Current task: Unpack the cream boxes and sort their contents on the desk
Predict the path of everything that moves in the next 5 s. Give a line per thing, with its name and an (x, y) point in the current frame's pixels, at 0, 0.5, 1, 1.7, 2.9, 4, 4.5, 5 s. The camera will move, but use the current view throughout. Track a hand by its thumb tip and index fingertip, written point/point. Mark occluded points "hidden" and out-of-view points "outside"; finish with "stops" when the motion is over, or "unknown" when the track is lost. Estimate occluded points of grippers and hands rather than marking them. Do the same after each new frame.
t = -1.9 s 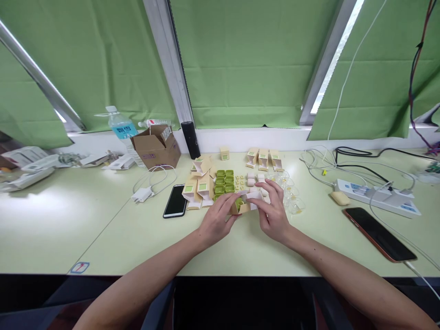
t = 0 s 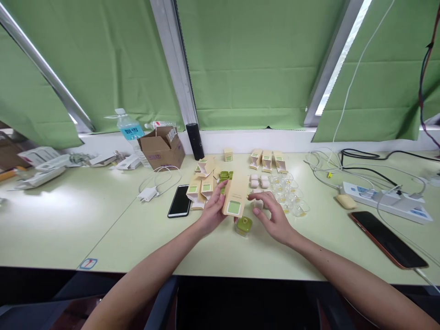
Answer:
cream carton with green label: (236, 196) (250, 200) (250, 195) (253, 192) (248, 197) (236, 191) (231, 189) (238, 163)
left hand: (224, 194)/(229, 180) (229, 199)/(237, 187) (238, 209)/(234, 189) (238, 217)/(236, 194) (235, 209)/(236, 194) (232, 193)/(232, 191) (227, 190)/(229, 191) (219, 184)/(223, 187)
right hand: (254, 208)/(249, 199) (256, 209)/(251, 193) (252, 204)/(254, 191) (257, 198)/(257, 193) (252, 201)/(257, 195) (258, 199)/(260, 187) (246, 216)/(242, 222) (256, 177)/(242, 173)

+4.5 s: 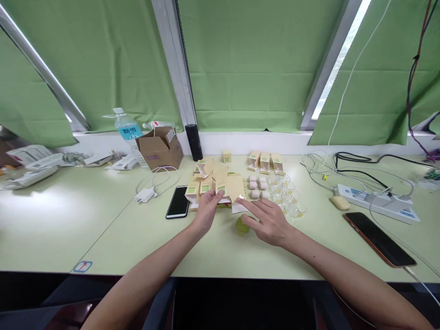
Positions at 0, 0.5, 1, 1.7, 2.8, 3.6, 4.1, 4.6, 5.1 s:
cream carton with green label: (230, 190) (238, 164) (242, 156) (244, 161) stops
green square lid: (242, 225) (242, 225) (242, 225) (242, 225) (244, 216) (248, 211) (226, 191) (232, 195) (234, 194)
clear plastic cup: (242, 233) (242, 233) (242, 233) (242, 233) hidden (245, 219) (242, 218) (279, 221) (287, 222)
small yellow ring handle: (244, 223) (244, 223) (244, 223) (244, 223) hidden hidden (226, 184) (231, 188) hidden
left hand: (227, 191)/(228, 192) (218, 185)/(222, 188) (224, 189)/(225, 191) (227, 198)/(228, 193) (244, 225)/(244, 203) (243, 219)/(246, 201) (229, 199)/(222, 188) (233, 203)/(226, 195) (237, 204)/(228, 197)
right hand: (245, 217)/(241, 223) (255, 178)/(241, 175) (248, 172)/(242, 169) (255, 168)/(252, 172) (248, 213)/(246, 216) (251, 202)/(252, 205) (245, 223)/(243, 223) (283, 227)/(281, 236) (295, 195)/(288, 196)

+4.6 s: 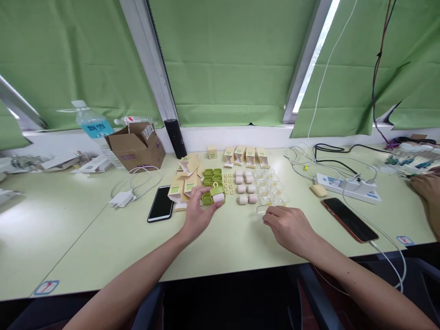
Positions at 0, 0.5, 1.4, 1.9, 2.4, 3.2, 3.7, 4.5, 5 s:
green square lid: (217, 192) (218, 191) (217, 199) (218, 200) (216, 204) (216, 196) (218, 195) (222, 197) (227, 200)
pale pink cylindrical insert: (219, 199) (220, 197) (226, 201) (225, 204) (225, 203) (240, 182) (252, 209) hidden hidden
small yellow ring handle: (215, 185) hidden hidden hidden hidden hidden (218, 194) (222, 197) (226, 201)
left hand: (219, 200)/(211, 192) (222, 200)/(214, 195) (219, 201)/(216, 189) (221, 204)/(225, 195) (218, 201)/(226, 198) (220, 199)/(217, 190) (220, 201)/(217, 188) (224, 204)/(221, 188) (220, 203)/(224, 189)
right hand: (268, 218)/(267, 227) (277, 188)/(271, 189) (226, 205)/(222, 198) (225, 208)/(221, 197) (225, 207)/(219, 198) (239, 184)/(238, 178) (254, 211)/(253, 208) (234, 197)/(228, 182) (228, 209)/(225, 194)

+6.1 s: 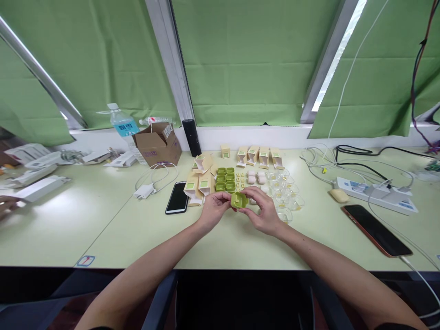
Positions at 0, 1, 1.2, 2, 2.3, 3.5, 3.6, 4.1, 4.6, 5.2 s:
green square lid: (239, 200) (239, 199) (237, 200) (234, 204) (225, 195) (235, 209) stops
left hand: (240, 203)/(234, 202) (237, 208)/(234, 188) (241, 210)/(238, 193) (236, 210)/(238, 197) (227, 203)/(229, 190) (232, 214)/(232, 215) (232, 215)/(233, 215) (227, 207)/(232, 206) (227, 203)/(232, 201) (225, 196)/(229, 195)
right hand: (240, 208)/(239, 195) (240, 206)/(237, 192) (240, 208)/(239, 198) (245, 202)/(243, 205) (249, 193)/(246, 198) (254, 190)/(251, 195) (253, 190)/(251, 196) (252, 191)/(251, 196) (228, 160)/(227, 153) (220, 157)/(221, 152)

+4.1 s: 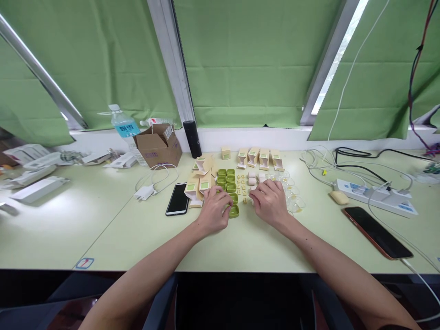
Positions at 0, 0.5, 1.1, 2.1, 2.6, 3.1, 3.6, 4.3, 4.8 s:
cream carton with green label: (225, 153) (225, 153) (225, 153) (243, 178) (244, 196) (247, 198) (249, 193) (246, 195) (240, 196)
left hand: (228, 209)/(233, 208) (228, 205)/(233, 203) (226, 198)/(230, 197) (247, 191)/(241, 173) (237, 204)/(245, 189) (236, 206)/(249, 192) (234, 203)/(247, 194) (235, 202)/(252, 190) (234, 204)/(246, 186)
right hand: (253, 192)/(252, 197) (228, 162)/(227, 155) (221, 159)/(222, 153) (253, 193)/(246, 191) (250, 200)/(251, 182) (255, 204)/(257, 183) (269, 192)/(261, 194) (253, 199)/(259, 207) (263, 188)/(264, 193)

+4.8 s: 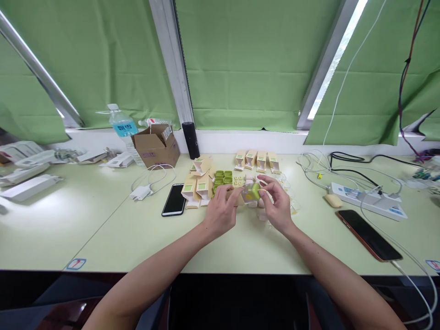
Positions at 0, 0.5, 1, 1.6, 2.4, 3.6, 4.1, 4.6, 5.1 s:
cream carton with green label: (237, 197) (253, 214) (250, 227) (250, 227) (257, 225) (244, 179) stops
clear container with green lid: (252, 192) (271, 179) (258, 189) (239, 189) (245, 203) (245, 214) stops
left hand: (231, 206)/(243, 187) (245, 225)/(252, 205) (241, 206)/(242, 191) (238, 195)/(234, 184) (265, 257)/(259, 224) (236, 199)/(224, 178) (234, 197)/(225, 176) (237, 196)/(226, 183) (235, 199)/(229, 184)
right hand: (259, 190)/(261, 195) (282, 175)/(282, 181) (266, 181)/(267, 187) (241, 184)/(242, 186) (249, 201)/(248, 205) (253, 183)/(245, 177) (245, 188)/(240, 179) (240, 190)/(242, 184) (247, 181)/(246, 183)

